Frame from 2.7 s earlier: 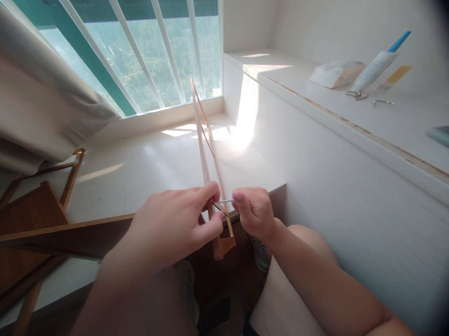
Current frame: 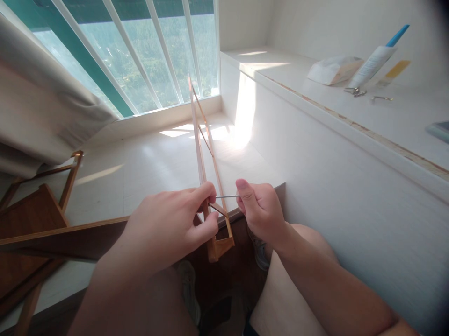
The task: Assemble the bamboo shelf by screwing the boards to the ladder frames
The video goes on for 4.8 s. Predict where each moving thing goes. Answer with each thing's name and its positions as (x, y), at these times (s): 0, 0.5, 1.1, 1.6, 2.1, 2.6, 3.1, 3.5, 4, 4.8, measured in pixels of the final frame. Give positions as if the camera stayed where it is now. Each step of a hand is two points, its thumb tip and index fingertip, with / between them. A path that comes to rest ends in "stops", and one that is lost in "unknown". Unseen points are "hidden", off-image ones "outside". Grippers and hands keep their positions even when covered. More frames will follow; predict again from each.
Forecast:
right hand: (238, 184)/(249, 213) (228, 193)/(243, 213) (228, 196)/(241, 213) (228, 188)/(235, 217) (226, 184)/(238, 223) (232, 188)/(245, 214) (227, 195)/(240, 213) (229, 203)/(233, 210) (229, 195)/(238, 214) (227, 190)/(241, 217)

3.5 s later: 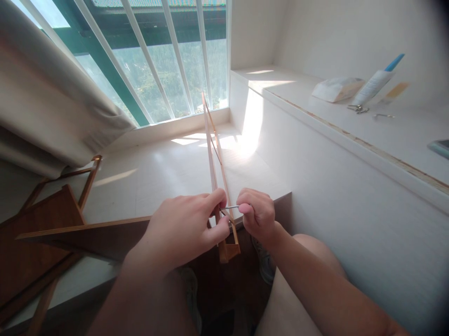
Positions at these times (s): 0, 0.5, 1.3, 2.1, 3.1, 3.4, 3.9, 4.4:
right hand: (240, 209)/(242, 215) (239, 201)/(247, 220) (238, 196)/(249, 223) (238, 201)/(248, 218) (238, 198)/(248, 222) (238, 195)/(250, 223) (243, 193)/(254, 220) (238, 199)/(250, 218)

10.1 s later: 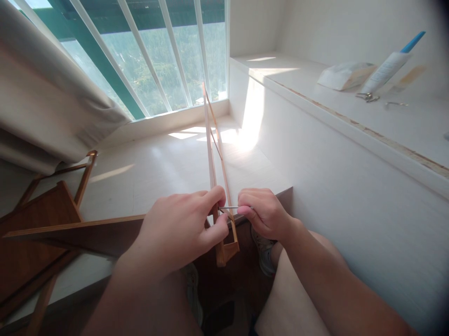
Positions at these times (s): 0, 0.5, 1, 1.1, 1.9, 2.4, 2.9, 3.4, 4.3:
right hand: (238, 212)/(247, 218) (238, 213)/(247, 218) (238, 210)/(250, 220) (237, 208)/(252, 220) (240, 196)/(254, 224) (244, 201)/(258, 218) (239, 208)/(246, 219) (239, 211)/(245, 221) (244, 220)/(246, 221)

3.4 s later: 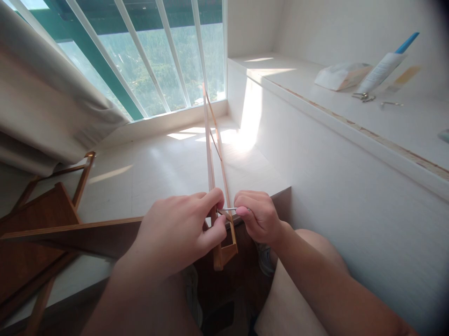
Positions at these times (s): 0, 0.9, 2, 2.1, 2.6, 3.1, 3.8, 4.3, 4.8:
silver hex key: (231, 209) (234, 209) (235, 211) (235, 211) (234, 211) (236, 201) (233, 212) (232, 214) (232, 215)
right hand: (237, 211)/(243, 221) (242, 219)/(244, 221) (243, 218)/(239, 222) (244, 218)/(241, 223) (240, 214)/(245, 222) (242, 201)/(243, 212) (236, 212)/(237, 220) (239, 220)/(233, 222) (241, 221)/(230, 220)

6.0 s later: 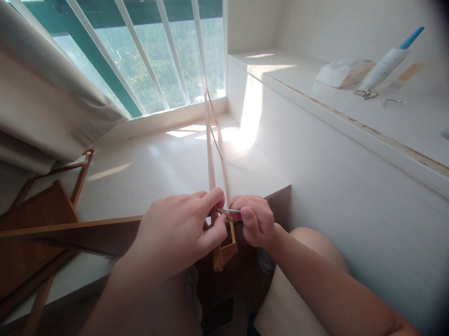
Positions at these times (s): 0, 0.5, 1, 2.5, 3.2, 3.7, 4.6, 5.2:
right hand: (240, 213)/(237, 225) (241, 210)/(243, 226) (235, 208)/(237, 215) (240, 212)/(235, 219) (242, 212)/(241, 224) (242, 211)/(243, 224) (242, 205)/(248, 225) (242, 205)/(246, 220)

